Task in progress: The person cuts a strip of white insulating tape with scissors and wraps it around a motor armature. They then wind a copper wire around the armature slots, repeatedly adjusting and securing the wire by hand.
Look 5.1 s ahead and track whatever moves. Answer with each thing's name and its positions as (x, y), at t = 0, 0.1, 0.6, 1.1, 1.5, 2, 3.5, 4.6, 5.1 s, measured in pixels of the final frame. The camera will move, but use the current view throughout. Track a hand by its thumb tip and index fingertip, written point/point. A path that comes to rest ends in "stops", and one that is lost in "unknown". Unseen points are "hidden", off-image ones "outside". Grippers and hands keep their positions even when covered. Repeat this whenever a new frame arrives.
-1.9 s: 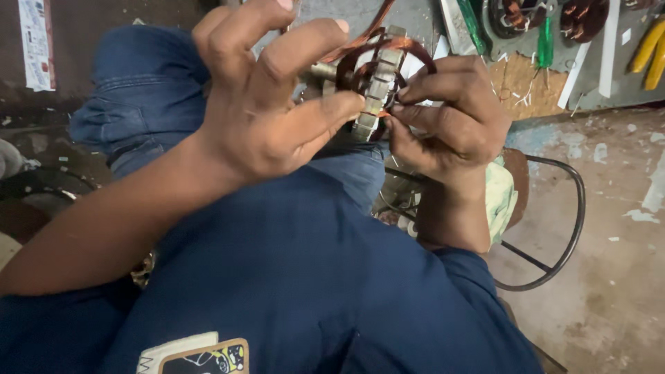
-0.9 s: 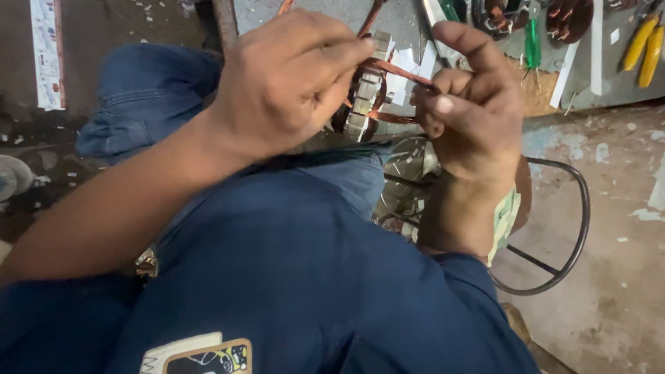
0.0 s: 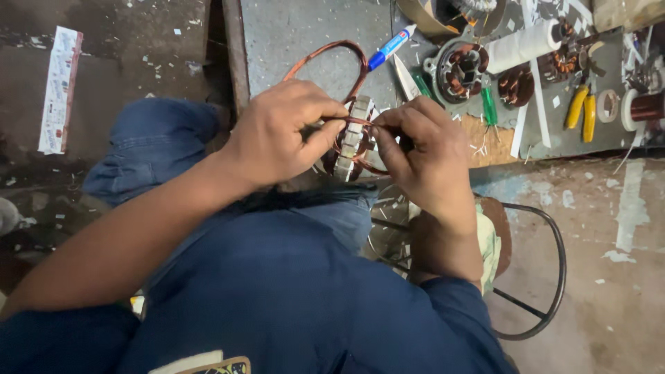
slotted metal motor armature: (351, 138) (351, 137) (353, 139) (354, 132) (363, 128) (378, 129) (379, 126) (369, 124) (366, 123)
small copper wire coil: (364, 143) (363, 142) (370, 149) (374, 146) (377, 158) (364, 149) (364, 145) (364, 145) (376, 138)
left hand: (337, 125)/(339, 109) (336, 124)/(338, 110) (330, 121)/(338, 112) (335, 123)/(338, 109) (357, 145)/(368, 103) (361, 135)/(375, 110) (360, 134)/(373, 106) (357, 137)/(376, 107) (358, 136)/(382, 104)
right hand: (375, 130)/(380, 120) (375, 131)/(380, 121) (381, 134)/(376, 117) (395, 143)/(377, 121) (397, 160)/(389, 135) (394, 148)/(385, 149) (398, 158)/(397, 153) (399, 171)/(408, 164) (417, 145)/(400, 143)

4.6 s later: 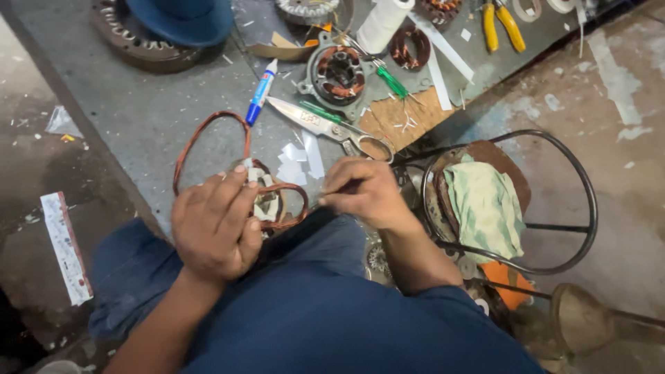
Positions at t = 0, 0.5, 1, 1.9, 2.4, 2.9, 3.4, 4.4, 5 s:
slotted metal motor armature: (256, 199) (252, 201) (241, 188) (248, 221) (231, 225) (236, 222) (233, 222) (241, 211) (226, 194)
small copper wire coil: (281, 205) (284, 195) (268, 205) (252, 228) (236, 224) (230, 228) (231, 227) (241, 215) (226, 209)
white insulating strip piece: hidden hidden hidden hidden hidden hidden hidden (298, 183) (300, 237)
left hand: (255, 214)/(254, 183) (256, 212)/(252, 181) (263, 217)/(266, 207) (251, 254)/(232, 231) (223, 246)/(223, 242) (212, 256)/(216, 245) (212, 261)/(210, 246) (252, 260)/(231, 235) (278, 263)/(265, 239)
right hand: (325, 203)/(328, 193) (318, 179)/(306, 185) (303, 226)/(299, 214) (254, 214)/(249, 202) (250, 246)/(245, 227) (249, 233)/(256, 225) (248, 242)/(249, 228) (299, 201)/(295, 174) (313, 239)/(311, 231)

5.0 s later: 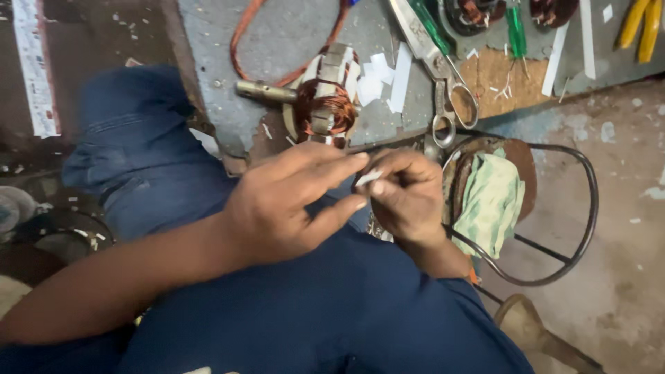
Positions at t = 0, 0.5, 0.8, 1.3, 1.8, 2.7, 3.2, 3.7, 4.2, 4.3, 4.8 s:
slotted metal motor armature: (328, 96) (328, 96) (328, 96) (328, 96) (328, 96) (328, 96) (330, 116) (326, 118) (333, 123) stops
small copper wire coil: (326, 108) (326, 108) (326, 108) (326, 108) (326, 108) (326, 108) (330, 117) (327, 123) (332, 126) (335, 126) (337, 125)
large steel scissors: (435, 64) (435, 98) (437, 111) (389, 159) (394, 144) (418, 82) stops
white insulating strip piece: (368, 179) (316, 142) (370, 127) (397, 117) (382, 119) (356, 178) (362, 137) (358, 139) (362, 145) (363, 145) hidden
left hand: (352, 203)/(356, 170) (322, 163)/(319, 128) (356, 132)/(360, 110) (384, 124)/(394, 104) (371, 125)/(388, 108) (330, 193)/(328, 176) (326, 170)/(315, 137) (322, 178)/(315, 147) (325, 179)/(318, 152) (327, 181)/(316, 152) (326, 184)/(310, 153)
right hand: (378, 187)/(379, 177) (428, 146)/(450, 122) (420, 153)/(443, 141) (351, 215)/(375, 189) (366, 181)/(385, 177) (359, 183)/(354, 165) (359, 145)/(356, 133) (353, 150)/(348, 140) (352, 162)/(365, 133) (348, 157)/(376, 105) (347, 150)/(361, 97)

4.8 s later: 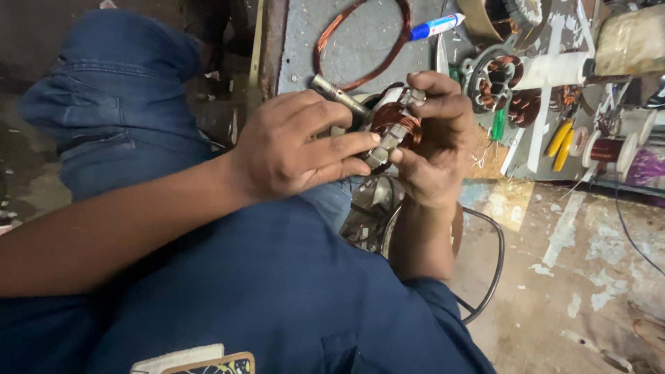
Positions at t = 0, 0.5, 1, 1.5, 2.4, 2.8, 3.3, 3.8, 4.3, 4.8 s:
slotted metal motor armature: (395, 125) (414, 139) (398, 143) (417, 142) (388, 133) (388, 128) stops
small copper wire coil: (398, 125) (418, 146) hidden hidden (388, 155) (386, 152) (388, 144) (386, 136) (383, 138) (381, 144)
left hand: (367, 174)/(374, 139) (397, 151)/(401, 134) (395, 149)/(392, 138) (399, 194)/(404, 179) (366, 160)/(388, 148) (372, 161)/(379, 144) (368, 146)/(377, 130) (373, 129)/(385, 119) (363, 133)/(377, 129) (363, 149)/(373, 134)
right hand: (393, 150)/(421, 110) (385, 170)/(442, 127) (358, 179)/(417, 106) (375, 166)/(444, 115) (387, 157)/(408, 148) (394, 145)/(406, 144) (402, 138)/(410, 141) (403, 142)/(411, 140) (388, 147)/(405, 145) (389, 153)/(402, 147)

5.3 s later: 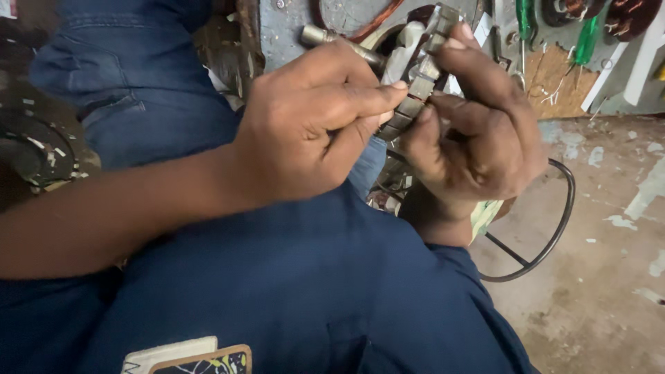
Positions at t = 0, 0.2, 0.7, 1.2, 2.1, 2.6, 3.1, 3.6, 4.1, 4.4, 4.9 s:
slotted metal motor armature: (418, 75) (423, 77) (431, 73) (443, 39) stops
small copper wire coil: (415, 98) (417, 103) (382, 95) (354, 89) stops
large steel scissors: (503, 36) (503, 36) (503, 36) hidden hidden (545, 54) (448, 129) (424, 127) (470, 108) (523, 44) (528, 44)
white insulating strip piece: hidden hidden hidden hidden (500, 122) (503, 105) (554, 70) (549, 75) (543, 83) (460, 140) (450, 140)
left hand: (386, 101)/(398, 94) (384, 102)/(396, 88) (410, 101)/(395, 105) (367, 179)/(377, 168) (371, 212)/(397, 191) (482, 105)/(497, 80) (530, 71)/(552, 44) (523, 81)/(541, 51) (517, 81)/(540, 59) (433, 135)/(472, 130) (402, 144)/(433, 111)
right hand: (423, 92)/(444, 99) (432, 105)/(442, 105) (442, 114)/(456, 109) (441, 115)/(489, 75) (500, 132)/(508, 124) (514, 111)/(555, 95) (403, 159)/(424, 153) (381, 166)/(407, 156) (459, 135)/(472, 140) (502, 140)/(527, 122) (478, 177)/(483, 155)

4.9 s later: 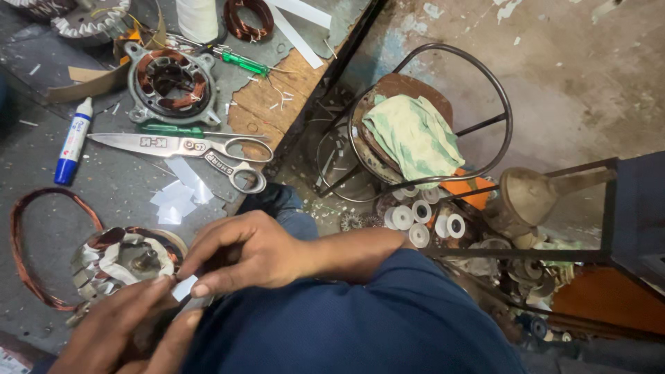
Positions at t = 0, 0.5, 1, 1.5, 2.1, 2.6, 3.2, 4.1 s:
slotted metal motor armature: (127, 265) (127, 265) (127, 265) (127, 265) (142, 264) (151, 260) (151, 256) (158, 253)
small copper wire coil: (157, 306) (157, 306) (157, 306) (157, 306) (193, 255) (201, 248) (202, 248) hidden
white insulating strip piece: (184, 289) (182, 294) (179, 297) (182, 297) (178, 278) (177, 265) (161, 277) (145, 293)
left hand: (185, 312)/(168, 284) (175, 302)/(169, 290) (178, 302)/(160, 288) (170, 324)/(146, 311) (154, 335)/(115, 333) (149, 330)/(102, 334) (153, 328)/(105, 331) (157, 325)/(104, 330)
right hand: (208, 290)/(195, 278) (198, 296)/(191, 287) (198, 298)/(186, 283) (201, 296)/(193, 279) (184, 278)/(177, 271) (184, 266)/(180, 258) (168, 277)/(167, 272) (158, 294)/(142, 283)

